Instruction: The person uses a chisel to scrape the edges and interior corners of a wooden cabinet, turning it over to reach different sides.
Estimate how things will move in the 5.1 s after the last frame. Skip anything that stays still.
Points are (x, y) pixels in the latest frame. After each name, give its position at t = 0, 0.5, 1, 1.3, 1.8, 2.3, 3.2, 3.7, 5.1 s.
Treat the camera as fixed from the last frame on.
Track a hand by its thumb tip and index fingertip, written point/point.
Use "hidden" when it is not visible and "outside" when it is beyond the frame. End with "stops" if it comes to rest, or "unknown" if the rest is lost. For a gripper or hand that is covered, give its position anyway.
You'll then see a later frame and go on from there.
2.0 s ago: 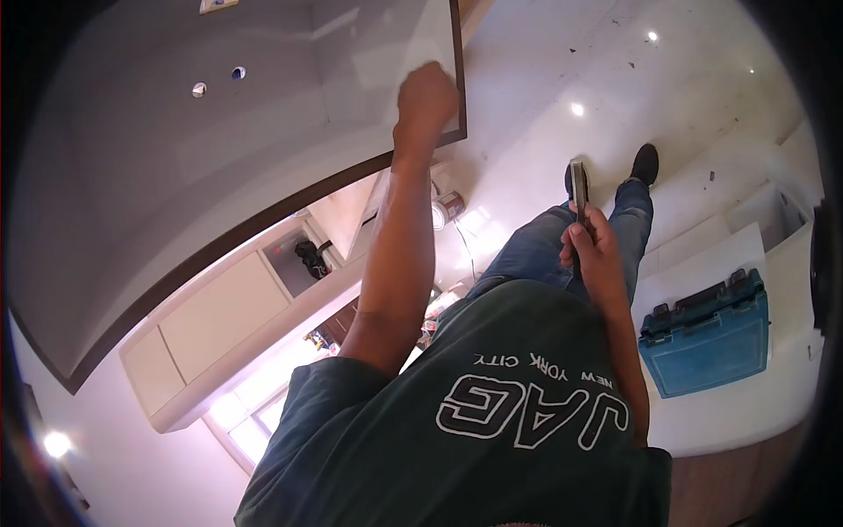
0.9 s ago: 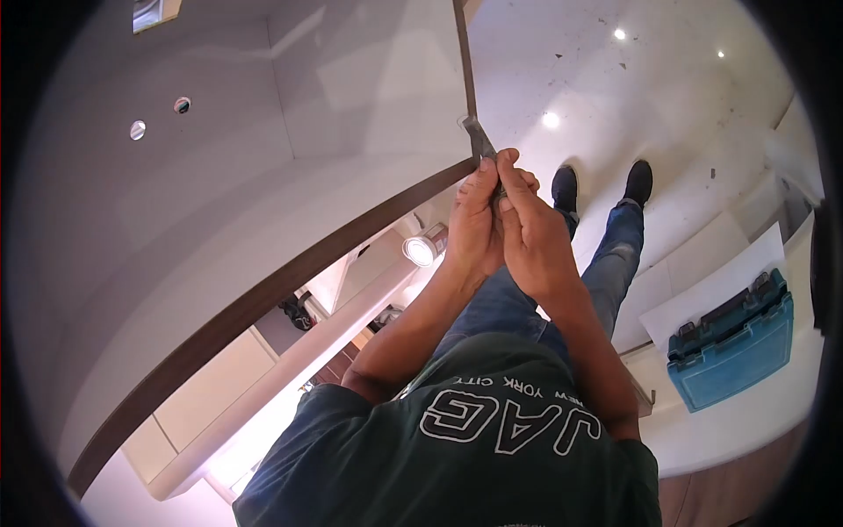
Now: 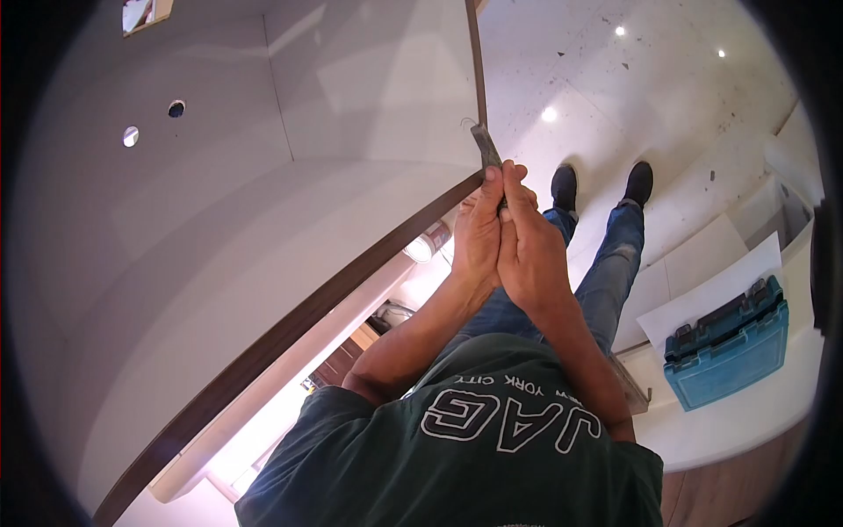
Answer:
metal chisel with dark handle: (494, 169) (495, 154) (495, 153) (495, 153) (496, 155) (494, 149) (485, 136) (495, 143) (495, 128)
left hand: (489, 164)/(521, 172) (484, 171)/(493, 148) (469, 148)/(486, 142) (474, 147)/(488, 151) (458, 220)/(454, 200) (490, 177)/(483, 148) (485, 172)/(483, 123) (489, 169)/(487, 126) (492, 160)/(487, 118)
right hand: (504, 212)/(510, 161) (509, 196)/(511, 148) (512, 197)/(513, 146) (512, 198)/(513, 146) (505, 199)/(512, 151) (495, 209)/(512, 147) (489, 198)/(496, 151) (489, 201)/(511, 140) (494, 191)/(514, 123)

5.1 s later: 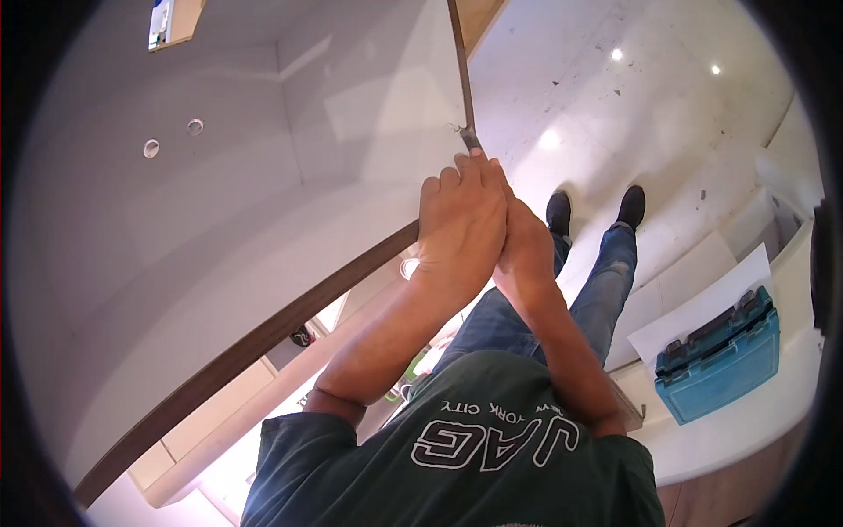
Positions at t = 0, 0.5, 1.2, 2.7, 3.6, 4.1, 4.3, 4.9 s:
metal chisel with dark handle: (483, 161) (484, 158) (483, 146) (623, 204) (577, 237) (580, 221) (569, 196) (487, 142)
left hand: (480, 189)/(476, 152) (481, 184)/(476, 145) (480, 180)/(472, 140) (440, 31)/(456, 55) (492, 181)/(469, 150) (491, 221)/(489, 183) (532, 250)/(515, 213) (472, 133)/(499, 118)
right hand: (483, 217)/(500, 156) (479, 217)/(500, 156) (482, 198)/(495, 138) (628, 215)/(625, 189) (573, 249)/(581, 232) (577, 234)/(578, 213) (576, 218)/(574, 186) (510, 170)/(498, 138)

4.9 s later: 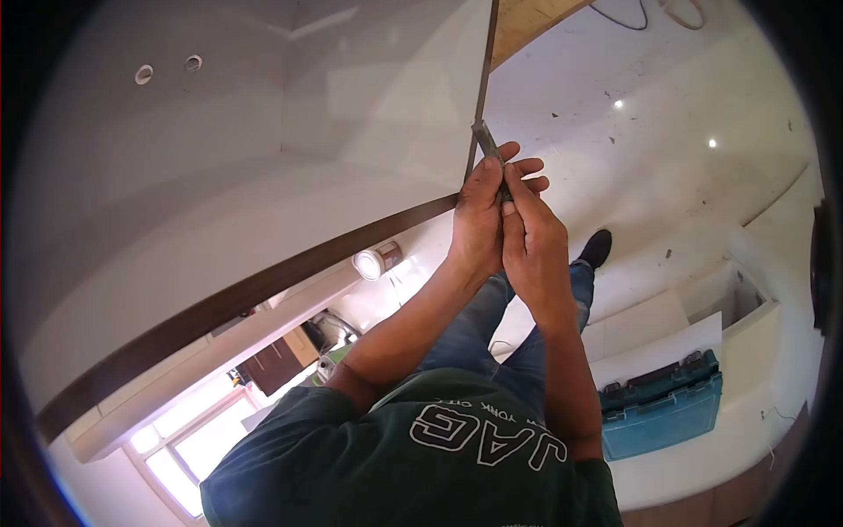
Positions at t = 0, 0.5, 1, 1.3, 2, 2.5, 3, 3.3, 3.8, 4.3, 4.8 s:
metal chisel with dark handle: (497, 166) (495, 165) (493, 157) (488, 153) (486, 146) (487, 139) stops
left hand: (486, 153)/(512, 144) (508, 216)/(468, 163) (518, 184)/(502, 158) (512, 177)/(494, 160) (514, 177)/(491, 148) (513, 167)/(492, 142) (513, 168)/(483, 137) (512, 168)/(485, 135) (520, 165)/(495, 128) (517, 163)/(485, 130) (519, 163)/(487, 131)
right hand: (512, 200)/(510, 165) (504, 205)/(510, 161) (495, 164)/(484, 133) (484, 161)/(478, 133) (495, 156)/(476, 134) (485, 148)/(476, 134) (483, 153)/(480, 134) (480, 142)/(477, 132) (478, 143)/(487, 108) stops

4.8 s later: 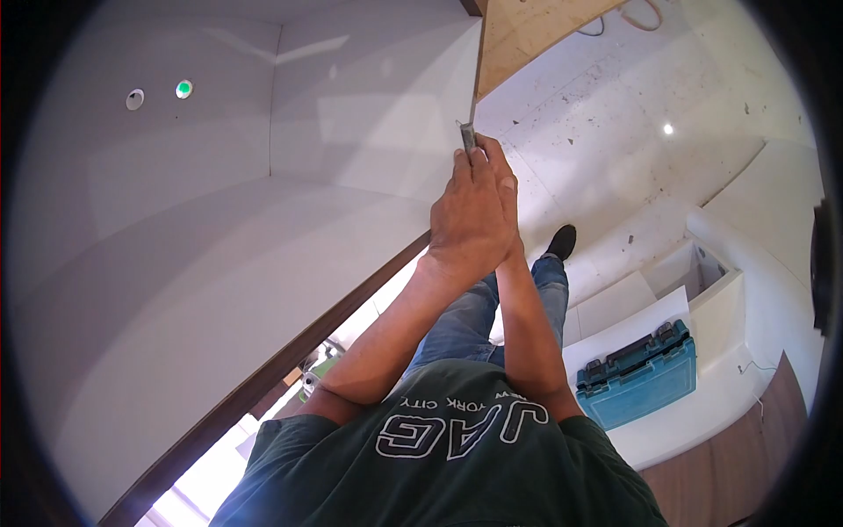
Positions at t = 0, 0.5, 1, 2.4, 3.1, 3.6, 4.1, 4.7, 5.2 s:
metal chisel with dark handle: (474, 158) (474, 151) (474, 151) (546, 188) (499, 222) (493, 211) (481, 216) (452, 183) (448, 174)
left hand: (505, 179)/(475, 152) (505, 176)/(472, 149) (505, 178)/(474, 149) (460, 174)/(441, 130) (439, 195)/(438, 157) (445, 146)/(436, 140) (430, 128)/(424, 136) (442, 163)/(439, 153) (437, 163)/(434, 152)
right hand: (470, 161)/(473, 136) (467, 157)/(473, 137) (466, 156)/(473, 136) (554, 159)/(543, 149) (507, 204)/(502, 187) (497, 197)/(488, 178) (484, 203)/(475, 187) (453, 175)/(444, 160) (451, 172)/(443, 157)

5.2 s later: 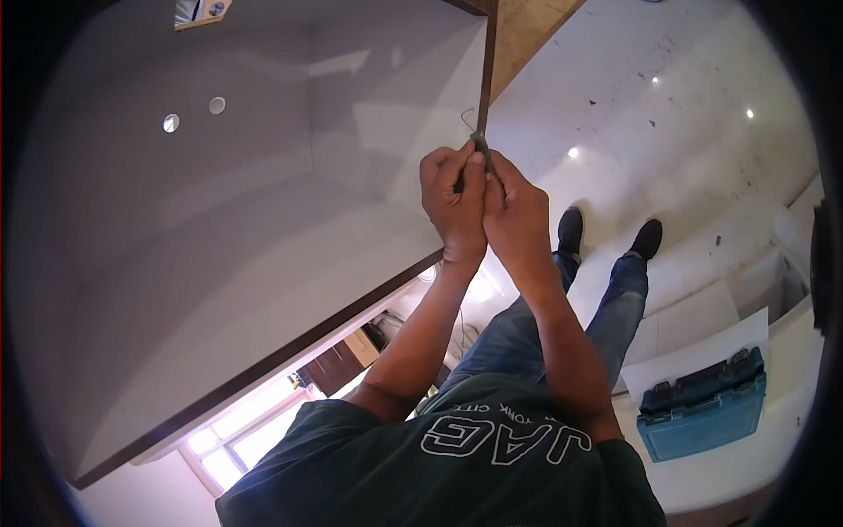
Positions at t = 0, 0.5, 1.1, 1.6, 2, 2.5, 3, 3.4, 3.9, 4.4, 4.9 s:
metal chisel with dark handle: (491, 169) (491, 161) (490, 167) (487, 161) (486, 153) (486, 143) (489, 139) (495, 141) (495, 128) (496, 140) (501, 135)
left hand: (477, 156)/(474, 143) (474, 156)/(475, 143) (480, 157)/(478, 146) (479, 157)/(475, 140) (479, 156)/(475, 139) (477, 154)/(475, 136) (479, 143)/(478, 125) (485, 137)/(486, 119) (483, 121)/(484, 104) (491, 135)/(486, 116) (494, 130)/(489, 109)
right hand: (491, 167)/(483, 149) (494, 162)/(489, 150) (491, 163)/(481, 149) (492, 164)/(481, 147) (490, 153)/(481, 148) (481, 143)/(486, 148) (491, 139)/(489, 143) (492, 136)/(490, 141) (488, 117)/(493, 123) (490, 134)/(494, 138) (495, 126)/(497, 129)

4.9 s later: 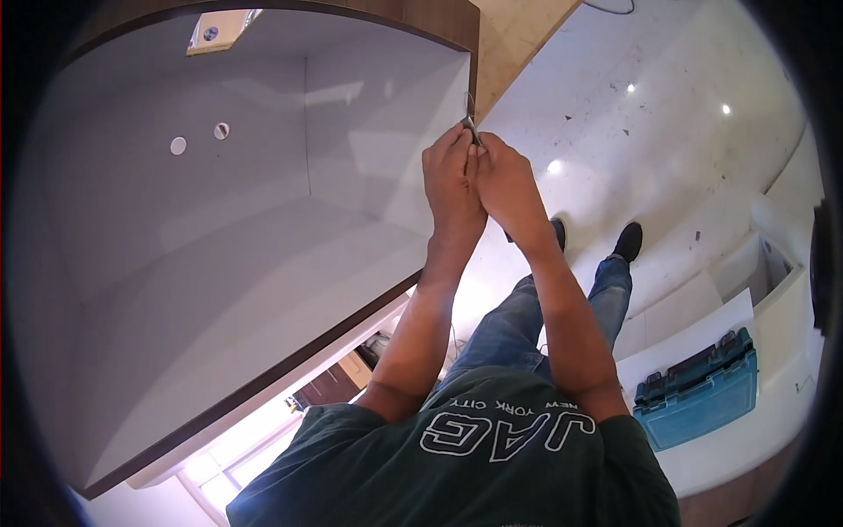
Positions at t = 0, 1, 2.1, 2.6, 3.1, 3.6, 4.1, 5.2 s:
right hand: (475, 143)/(477, 145) (477, 160)/(476, 162) (482, 147)/(477, 148) (479, 142)/(475, 140) (473, 128)/(478, 133) (476, 134)/(481, 142) stops

